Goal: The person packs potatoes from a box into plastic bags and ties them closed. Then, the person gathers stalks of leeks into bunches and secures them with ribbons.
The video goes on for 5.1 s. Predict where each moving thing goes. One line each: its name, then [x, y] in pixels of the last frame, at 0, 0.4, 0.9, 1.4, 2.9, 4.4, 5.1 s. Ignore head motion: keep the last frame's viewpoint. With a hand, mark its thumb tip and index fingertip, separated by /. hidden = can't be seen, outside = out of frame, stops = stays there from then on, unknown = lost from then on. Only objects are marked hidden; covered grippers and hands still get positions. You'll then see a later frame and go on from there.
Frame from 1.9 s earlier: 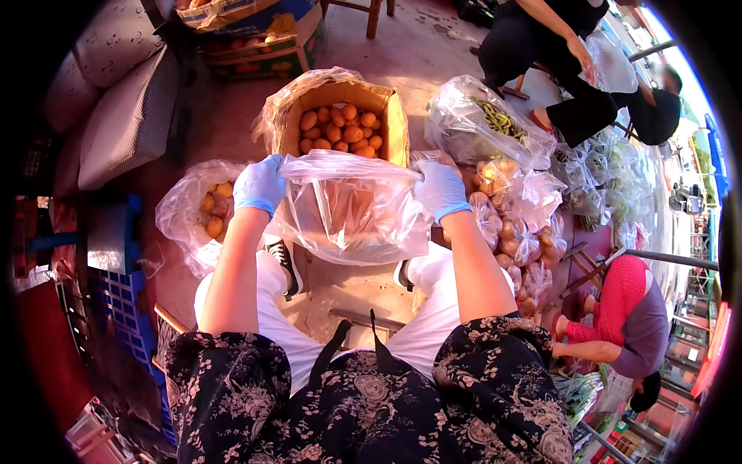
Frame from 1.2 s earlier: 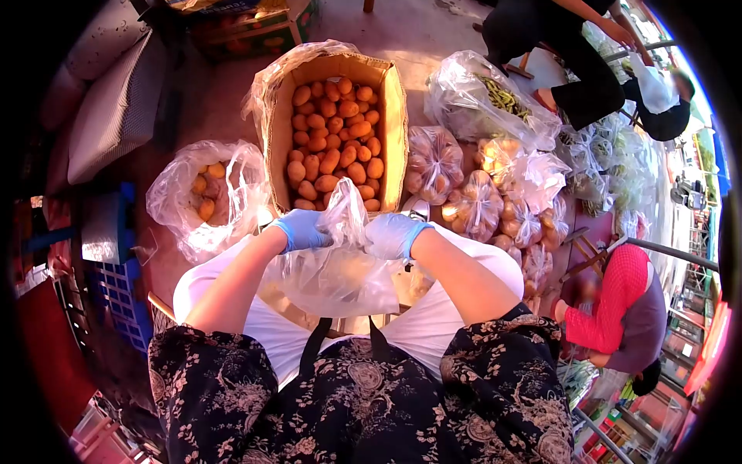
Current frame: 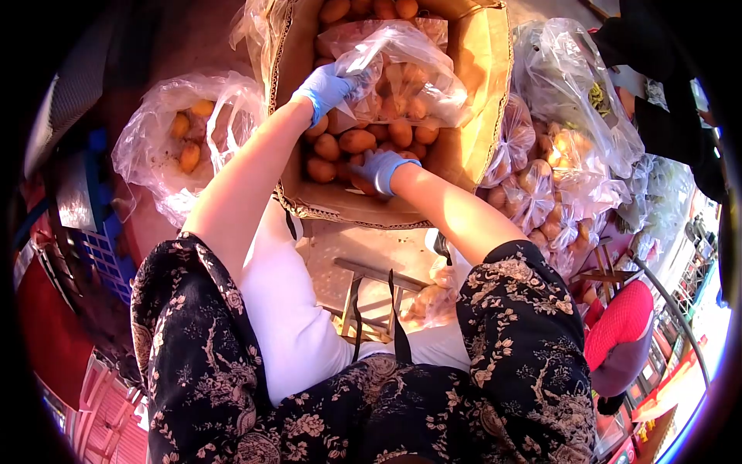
clear plastic bag: [400, 75] [393, 69] [397, 69] [388, 65] [382, 113] stops
handful of three potatoes: hidden hidden [366, 179] [390, 137] [415, 463] outside outside
left hand: [359, 79]/[361, 76] [358, 68]/[360, 65] [356, 64]/[359, 60] [350, 70]/[355, 65] outside outside outside
right hand: [369, 182]/[358, 164] [354, 191]/[356, 165] [356, 191]/[354, 164] [392, 109]/[371, 124] outside/[404, 449] outside/[453, 463] outside

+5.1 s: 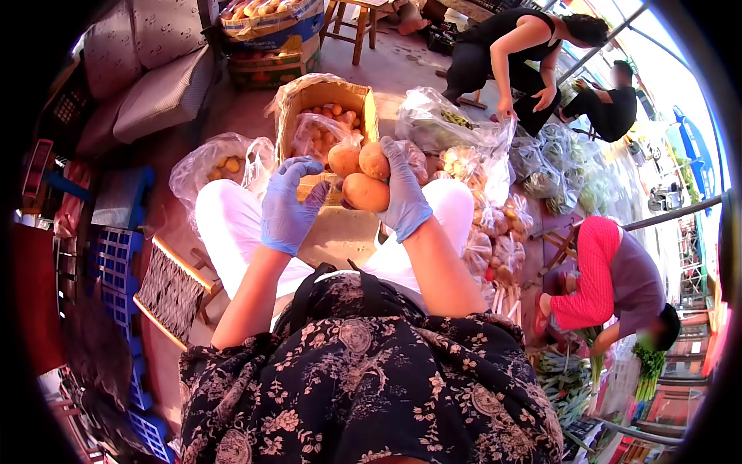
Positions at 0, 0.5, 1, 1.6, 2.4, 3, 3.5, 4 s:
handful of three potatoes: [361, 174] [355, 185] [356, 191] [354, 186] [353, 190] [354, 172] [349, 187] [336, 207]
left hand: [324, 184]/[318, 168] [345, 186]/[348, 153] [336, 182]/[343, 161] [338, 179]/[334, 153] [325, 189]/[325, 161] [334, 181]/[325, 157] [322, 165]/[328, 162] [315, 195]/[327, 179]
right hand: [390, 137]/[361, 145] [364, 159]/[351, 159] [369, 156]/[344, 163] [383, 153]/[345, 163] [382, 160]/[347, 172] [392, 155]/[350, 163] [361, 204]/[343, 191] [342, 239]/[332, 212]

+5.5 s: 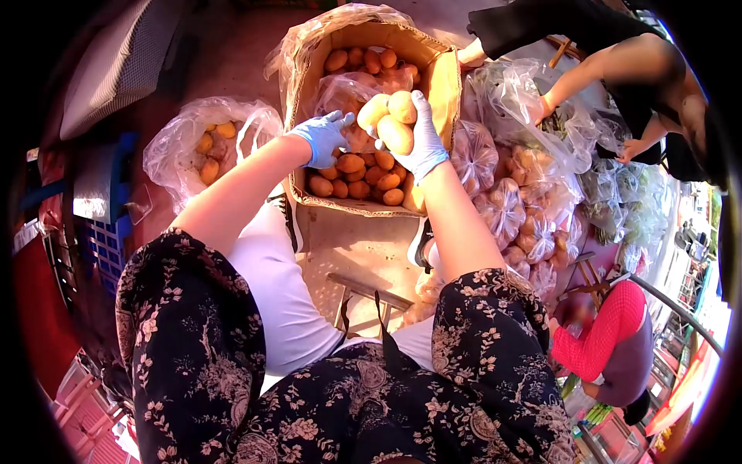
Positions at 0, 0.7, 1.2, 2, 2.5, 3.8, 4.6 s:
clear plastic bag: [351, 99] [376, 83] [377, 87] [379, 86] [376, 85] [391, 87] [391, 87]
handful of three potatoes: [390, 119] [377, 87] [372, 95] [372, 95] [372, 95] hidden hidden
handful of three potatoes: hidden hidden hidden [361, 127] [357, 133] [485, 233] [461, 184]
left hand: [331, 158]/[348, 149] [333, 114]/[340, 100] [331, 113]/[338, 95] [339, 115]/[341, 97] [335, 117]/[338, 94] [461, 216]/[493, 173] [439, 182]/[448, 137]
right hand: [419, 93]/[391, 100] [385, 90]/[390, 84] [368, 161]/[375, 155] [345, 135]/[364, 123] [339, 140]/[355, 130] [532, 176]/[459, 180] [508, 137]/[458, 132]

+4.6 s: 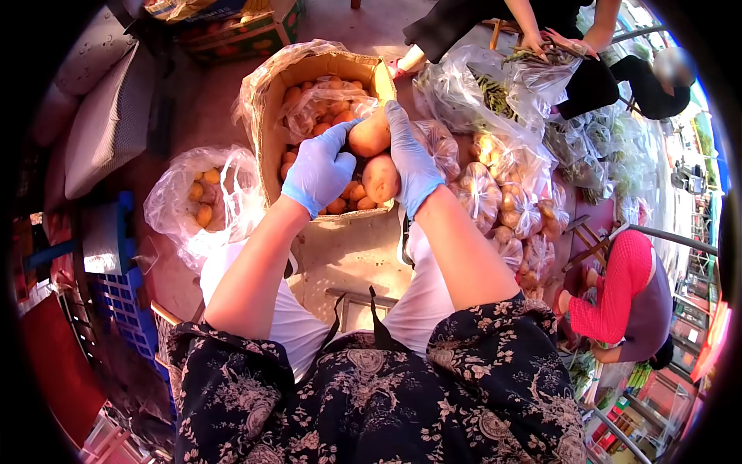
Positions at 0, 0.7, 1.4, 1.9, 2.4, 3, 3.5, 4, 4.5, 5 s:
handful of three potatoes: [374, 154] [374, 137] [373, 130] [335, 130] [362, 117] [342, 170] [333, 163] [328, 170] [352, 149] [382, 93]
left hand: [351, 156]/[354, 122] [362, 169]/[357, 117] [360, 153]/[362, 130] [277, 103]/[297, 93] [391, 182]/[392, 161] [320, 150]/[328, 118] [319, 159]/[325, 124] [307, 166]/[325, 142] [269, 113]/[283, 110] [270, 88]/[266, 86]
right hand: [393, 102]/[366, 118] [400, 99]/[378, 108] [340, 163]/[348, 129] [344, 171]/[339, 135] [414, 104]/[349, 116] [359, 214]/[336, 178] [348, 189]/[322, 172] [355, 207]/[317, 183] [379, 99]/[338, 118] [410, 64]/[376, 81]

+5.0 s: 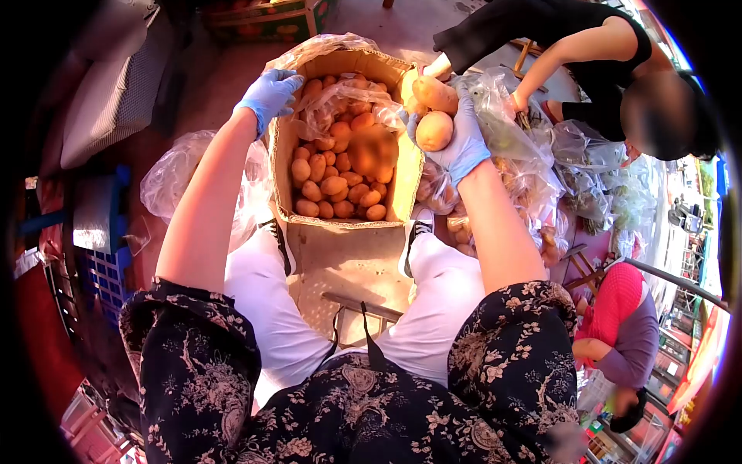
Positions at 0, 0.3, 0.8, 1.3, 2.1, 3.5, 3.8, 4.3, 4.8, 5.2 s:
clear plastic bag: [350, 108] [347, 94] [342, 86] [343, 101] [335, 98] [316, 90] [315, 90] [316, 89] stops
handful of three potatoes: [430, 109] [360, 122] [346, 99] [351, 115] [351, 115] hidden hidden hidden hidden hidden
left hand: [303, 79]/[297, 75] [327, 115]/[302, 113] [311, 95]/[316, 96] [307, 97]/[308, 98] [293, 81]/[301, 82] [300, 90]/[310, 89] [301, 90]/[311, 87] [301, 90]/[310, 90] [296, 89]/[305, 87] [296, 87]/[305, 85]
right hand: [461, 82]/[422, 93] [369, 96]/[356, 115] [340, 97]/[353, 94] [391, 142]/[390, 141] [370, 128]/[375, 131] [344, 208]/[346, 199] [323, 179]/[325, 170] [315, 185]/[319, 170] [310, 181]/[315, 154] [312, 179]/[315, 165]

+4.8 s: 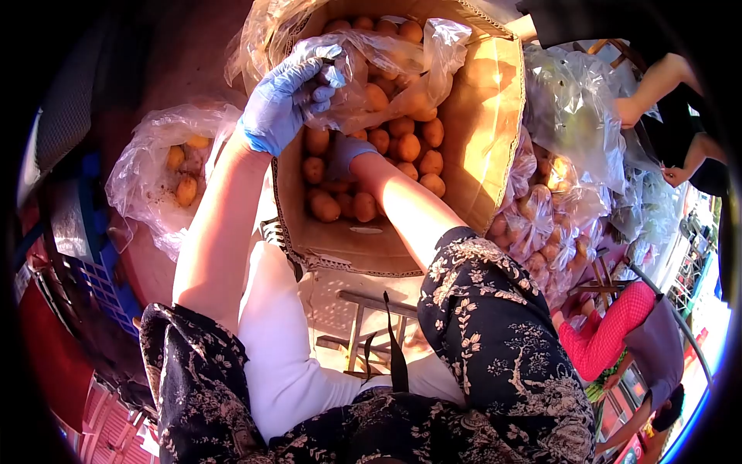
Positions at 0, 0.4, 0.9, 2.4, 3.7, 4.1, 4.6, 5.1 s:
pair of potatoes: [340, 159] [340, 164] [428, 168] hidden hidden hidden hidden hidden
large oval potato: hidden hidden hidden hidden [407, 156] [391, 130] [389, 119] [385, 129]
left hand: [316, 58]/[334, 51] [315, 55]/[334, 49] [350, 94]/[365, 95] [335, 58]/[359, 48] [341, 73]/[358, 67] [378, 103]/[400, 96] [380, 82]/[401, 101] [331, 64]/[344, 75]
right hand: [330, 177]/[335, 131] [334, 177]/[336, 150] [451, 146]/[383, 135] [401, 125]/[432, 114] [400, 158]/[403, 147] [424, 116]/[407, 106] [422, 98]/[393, 109] [401, 132]/[377, 113]

